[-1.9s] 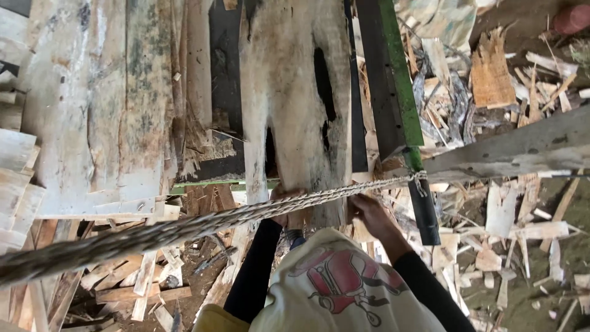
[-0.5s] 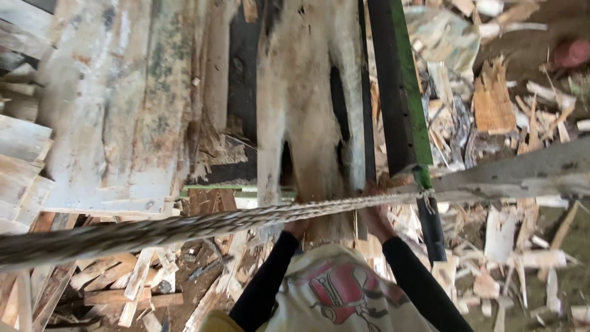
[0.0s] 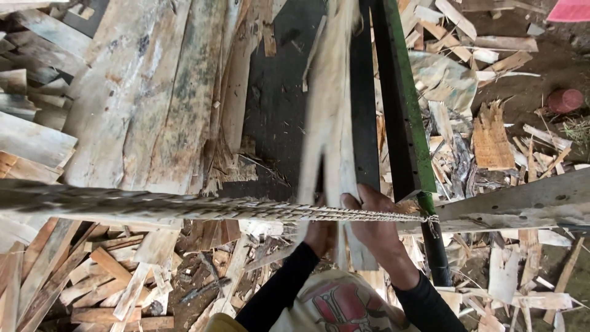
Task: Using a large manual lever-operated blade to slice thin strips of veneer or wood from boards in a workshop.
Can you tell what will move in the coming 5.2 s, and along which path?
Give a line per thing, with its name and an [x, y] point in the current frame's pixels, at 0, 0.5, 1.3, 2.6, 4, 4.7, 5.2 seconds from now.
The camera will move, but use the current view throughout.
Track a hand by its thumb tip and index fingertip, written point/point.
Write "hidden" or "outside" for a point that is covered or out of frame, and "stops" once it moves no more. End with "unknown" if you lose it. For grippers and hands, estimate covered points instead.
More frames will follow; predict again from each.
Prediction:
split veneer sheet with a long hole: [332, 120] [323, 120] [327, 137] [335, 134] [321, 128] [274, 149] [245, 176]
green and black lever blade: [406, 106] [406, 106] [406, 106] [398, 108] [391, 108] stops
left hand: [319, 201]/[329, 192] [300, 193]/[305, 186] [276, 209]/[283, 209] [305, 200]/[304, 197] [295, 183]/[284, 175] [256, 232]/[260, 227] [194, 267]/[196, 260]
right hand: [347, 193]/[359, 202] [303, 202]/[292, 196] [391, 228]/[394, 229] [414, 223]/[409, 216] [400, 232]/[409, 227] [403, 235]/[411, 229] [401, 232]/[410, 223]

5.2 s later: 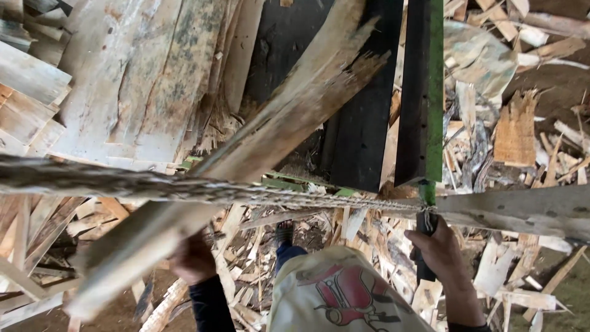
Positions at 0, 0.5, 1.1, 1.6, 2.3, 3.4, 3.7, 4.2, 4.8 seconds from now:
split veneer sheet with a long hole: [254, 148] [269, 135] [135, 192] [247, 121] [340, 139] [355, 120] [361, 111] [363, 96] [352, 96]
green and black lever blade: [422, 97] [441, 99] [435, 99] [435, 99] [435, 99] [423, 89] [429, 92] [431, 87] [423, 102]
left hand: [190, 233]/[192, 226] [188, 201]/[193, 192] [66, 221]/[74, 212] [158, 30]/[177, 23] [315, 209]/[318, 198] [338, 170]/[332, 173] [343, 152]/[334, 152] [345, 134]/[336, 136] [326, 128]/[331, 127]
right hand: [408, 235]/[418, 227] [420, 235]/[432, 229] [349, 225]/[360, 204] [365, 232]/[354, 220] [381, 193]/[387, 189] [403, 243]/[415, 231] [410, 240]/[424, 231] [421, 233]/[435, 225] [401, 243]/[410, 237]

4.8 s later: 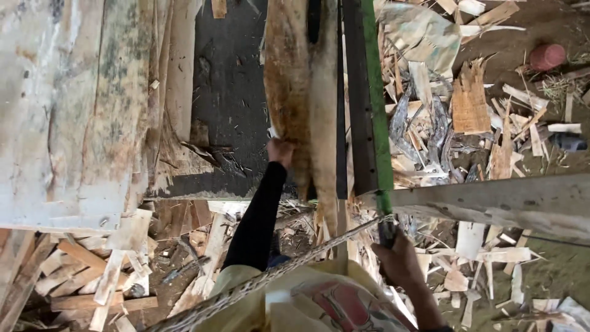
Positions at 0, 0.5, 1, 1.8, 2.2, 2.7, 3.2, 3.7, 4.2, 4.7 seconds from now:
split veneer sheet with a long hole: [302, 97] [306, 104] [310, 93] [302, 112] [314, 101] [309, 85] [315, 81] [310, 73] [311, 81] [310, 85]
green and black lever blade: [367, 101] [382, 100] [382, 100] [382, 100] [382, 100] [382, 100] [374, 90] [365, 83] [367, 98] [371, 94]
left hand: [282, 135]/[287, 133] [263, 133]/[276, 138] [280, 119]/[282, 114] [266, 117]/[259, 113] [325, 46]/[317, 43] [293, 193]/[285, 182] [292, 188]/[291, 169] [291, 180]/[282, 161] [291, 173]/[288, 157] [293, 134]/[292, 132]
right hand: [372, 247]/[380, 238] [339, 239]/[333, 232] [357, 232]/[362, 217] [366, 256]/[382, 238] [330, 246]/[321, 241] [287, 231]/[287, 232] [395, 224]/[382, 231] [373, 235]/[386, 228] [372, 229]/[380, 225] [377, 231]/[387, 223]

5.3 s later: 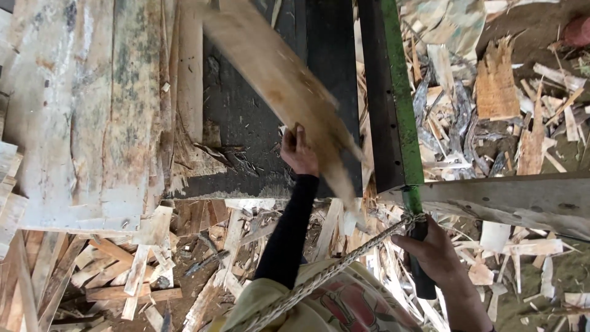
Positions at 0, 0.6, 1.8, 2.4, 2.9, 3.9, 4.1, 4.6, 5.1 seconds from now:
split veneer sheet with a long hole: [277, 83] [200, 105] [238, 134] [239, 134] [215, 143] [237, 126] [238, 127] [241, 133] [241, 133]
green and black lever blade: [392, 101] [396, 109] [389, 125] [384, 120] [387, 110] [392, 114] [389, 114] [386, 109] [418, 109]
left hand: [292, 132]/[297, 133] [255, 126]/[258, 124] [278, 153]/[270, 154] [279, 152]/[274, 152] [276, 149]/[279, 148] [307, 139]/[307, 139] [307, 140]/[306, 142] [399, 264]/[414, 245] [493, 295]/[466, 259]

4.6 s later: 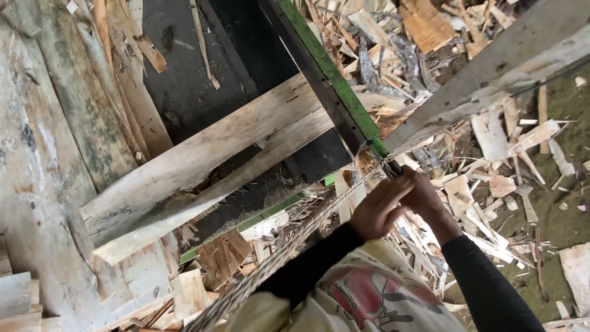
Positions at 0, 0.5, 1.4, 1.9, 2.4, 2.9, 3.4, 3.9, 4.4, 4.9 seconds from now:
split veneer sheet with a long hole: [212, 161] [212, 161] [200, 179] [202, 275] [63, 314] hidden hidden hidden hidden hidden
green and black lever blade: [323, 81] [347, 67] [300, 69] [266, 76] stops
left hand: [402, 205]/[407, 183] [484, 187]/[452, 171] [255, 167]/[263, 170] [244, 262]/[243, 252] [184, 287]/[177, 273] outside [235, 285]/[231, 278] [143, 311]/[127, 326] [116, 297]/[105, 314] [115, 304]/[98, 323]
right hand: [393, 186]/[399, 180] [402, 193]/[405, 185] [399, 179]/[401, 182] [358, 197]/[349, 195] [289, 212]/[284, 223] outside [287, 265]/[281, 261] [307, 250]/[305, 246] [283, 255]/[280, 254] [282, 260]/[279, 255]

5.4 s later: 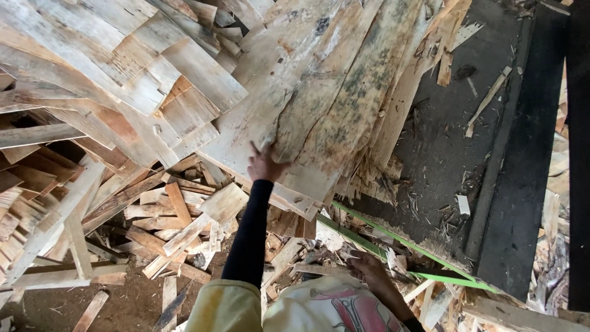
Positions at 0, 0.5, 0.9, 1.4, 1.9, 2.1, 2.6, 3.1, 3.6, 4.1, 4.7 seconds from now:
wide mold-speckled veneer sheet: [341, 92] [335, 91] [332, 89] [329, 100] [334, 98] [335, 98] [340, 82] [343, 89] [357, 91] [420, 151] [398, 141]
left hand: [290, 162]/[270, 139] [288, 160]/[285, 157] [266, 137]/[265, 145] [242, 144]/[242, 148] [272, 170]/[261, 164] [270, 168]/[271, 166] [265, 155]/[277, 159] [285, 175]/[291, 175] [307, 196]/[309, 186] [319, 195]/[312, 170] [323, 191]/[318, 173]
right hand: [353, 259]/[350, 255] [345, 259]/[343, 253] [350, 254]/[348, 248] [347, 233]/[354, 219] [337, 217]/[356, 210] [342, 214]/[361, 212] [318, 173]/[342, 168] [331, 182]/[354, 186] [352, 180]/[365, 185] [486, 260]/[481, 249] [435, 259]/[450, 246]

